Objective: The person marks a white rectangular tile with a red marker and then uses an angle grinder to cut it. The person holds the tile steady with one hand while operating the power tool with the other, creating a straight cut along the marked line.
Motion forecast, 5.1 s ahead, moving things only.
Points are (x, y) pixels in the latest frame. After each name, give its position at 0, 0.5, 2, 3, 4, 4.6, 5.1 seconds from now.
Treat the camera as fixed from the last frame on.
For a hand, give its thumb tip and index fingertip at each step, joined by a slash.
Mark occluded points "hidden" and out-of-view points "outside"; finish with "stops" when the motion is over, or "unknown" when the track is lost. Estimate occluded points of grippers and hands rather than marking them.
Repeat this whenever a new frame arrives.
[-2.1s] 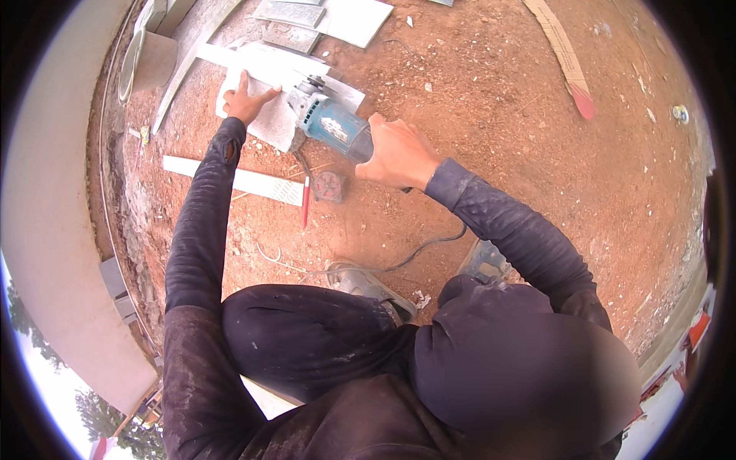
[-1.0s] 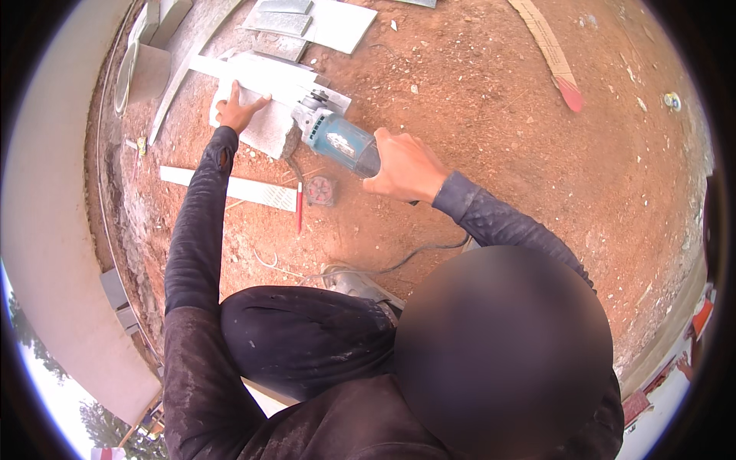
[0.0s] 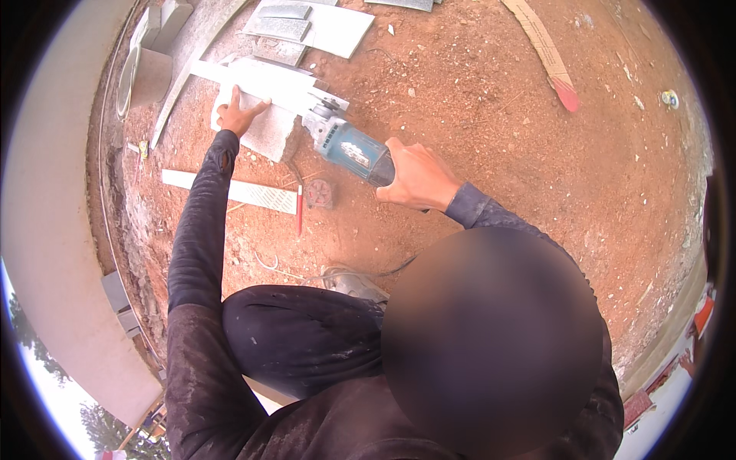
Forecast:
teal angle grinder: (357, 151) (361, 154) (342, 142) (344, 143) (336, 136) (329, 132) (321, 128)
right hand: (386, 190)/(399, 158) (389, 191)/(400, 157) (370, 180)/(384, 149) (374, 181)/(387, 149) (368, 168)/(378, 141) (362, 165)/(373, 137) (353, 162)/(365, 129)

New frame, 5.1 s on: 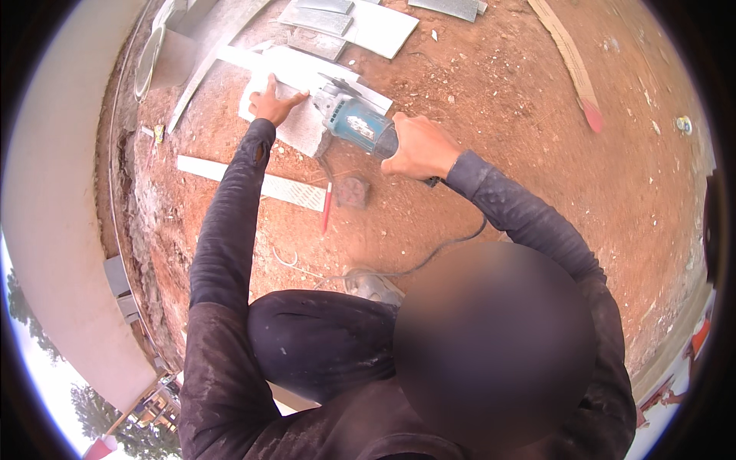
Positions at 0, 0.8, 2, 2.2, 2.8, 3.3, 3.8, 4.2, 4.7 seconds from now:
teal angle grinder: (362, 125) (359, 119) (341, 112) (338, 112) (327, 105) (320, 102) (312, 97) (299, 93) (288, 87)
left hand: (309, 96)/(270, 75) (309, 94)/(272, 78) (302, 104)/(275, 79) (302, 105)/(275, 79) (293, 106)/(276, 79) (288, 108)/(275, 78) (291, 112)/(280, 87) (295, 106)/(265, 93) (297, 103)/(286, 101)
right hand: (393, 164)/(405, 131) (390, 154)/(401, 127) (370, 146)/(384, 117) (366, 145)/(381, 115) (354, 139)/(370, 111) (344, 135)/(363, 108) (335, 129)/(354, 105) (321, 125)/(339, 107) (309, 117)/(325, 99)

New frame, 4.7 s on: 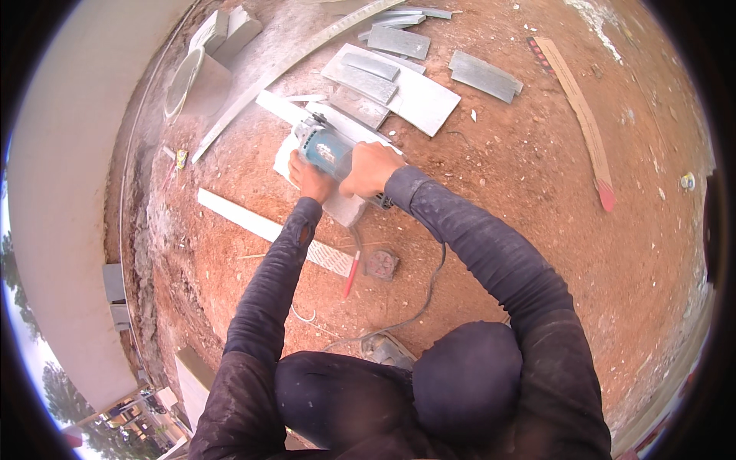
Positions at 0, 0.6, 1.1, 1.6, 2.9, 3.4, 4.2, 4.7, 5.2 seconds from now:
teal angle grinder: (331, 155) (317, 144) (307, 139) (307, 140) (329, 141) (319, 144) (324, 148) stops
left hand: (329, 164)/(318, 159) (335, 168)/(313, 159) (331, 163)/(319, 154) (335, 166)/(321, 152) (348, 163)/(331, 151) (336, 169)/(319, 155) (342, 168)/(318, 156) stops
right hand: (351, 191)/(365, 172) (337, 180)/(347, 165) (320, 170)/(332, 155) (319, 170)/(335, 153) (342, 174)/(358, 155) (335, 179)/(351, 155) (342, 184)/(359, 163) (346, 181)/(358, 163) (348, 188)/(365, 167)

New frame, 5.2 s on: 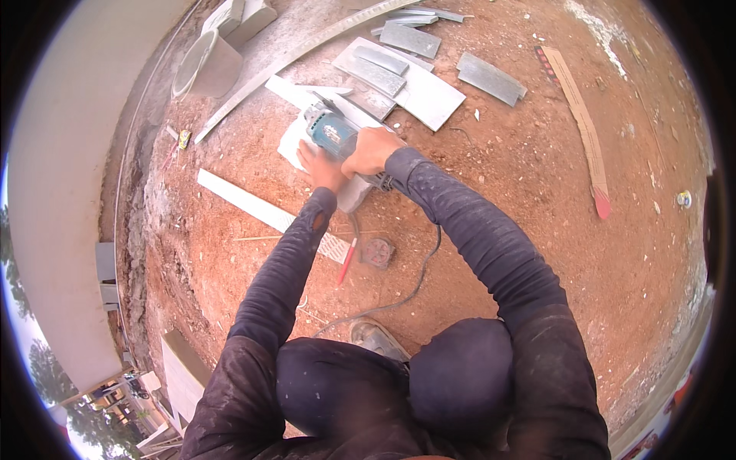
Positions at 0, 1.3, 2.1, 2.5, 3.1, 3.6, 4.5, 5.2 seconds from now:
teal angle grinder: (337, 136) (344, 142) (347, 143) (348, 144) (351, 146) (353, 146) stops
left hand: (347, 157)/(325, 147) (332, 159)/(326, 145) (332, 159)/(324, 141) (334, 156)/(321, 137) (334, 157)/(319, 134) (337, 159)/(320, 133) (427, 216)/(432, 215) (409, 210)/(409, 211)
right hand: (352, 173)/(370, 155) (361, 181)/(376, 162) (364, 182)/(380, 164) (365, 183)/(381, 165) (369, 187)/(385, 168) stops

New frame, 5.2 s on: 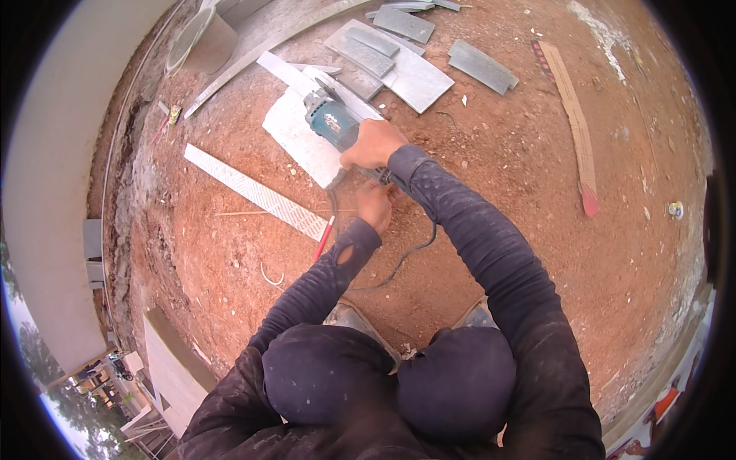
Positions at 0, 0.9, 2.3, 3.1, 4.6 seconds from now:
teal angle grinder: (338, 127) (341, 128) (347, 132) (351, 135) (358, 143)
left hand: (389, 191)/(390, 192) (385, 186)/(392, 178) (385, 181)/(390, 173) (387, 184)/(391, 174) (384, 176)/(385, 164)
right hand: (350, 163)/(369, 145) (353, 167)/(371, 149) (361, 172)/(379, 153) (366, 173)/(381, 155) (376, 181)/(389, 164)

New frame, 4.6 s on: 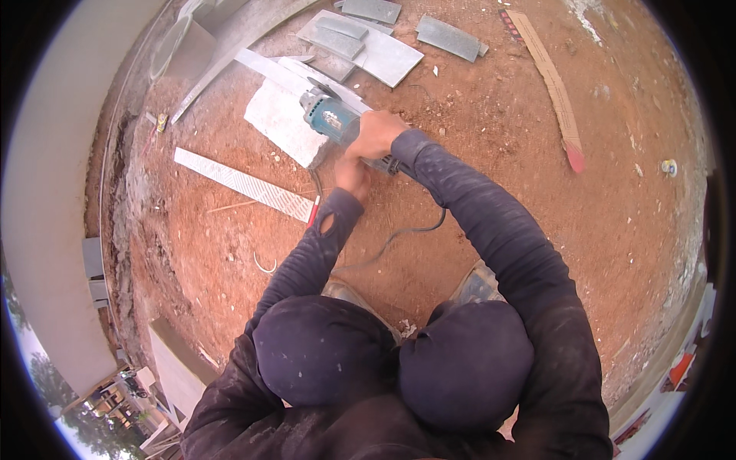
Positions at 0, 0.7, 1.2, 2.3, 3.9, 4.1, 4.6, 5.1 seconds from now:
teal angle grinder: (337, 120) (346, 125) (346, 128) (357, 134) (364, 143) (365, 143) (366, 146) (370, 148)
left hand: (365, 150)/(366, 139) (369, 153)/(368, 145) (366, 154)/(369, 148) (371, 158)/(368, 149) (317, 107)/(298, 89) stops
right hand: (356, 153)/(369, 138) (365, 160)/(378, 141) (369, 166)/(384, 145) (379, 173)/(393, 156) (382, 179)/(400, 159) (384, 182)/(402, 159) (386, 185)/(403, 163) (390, 187)/(405, 169)

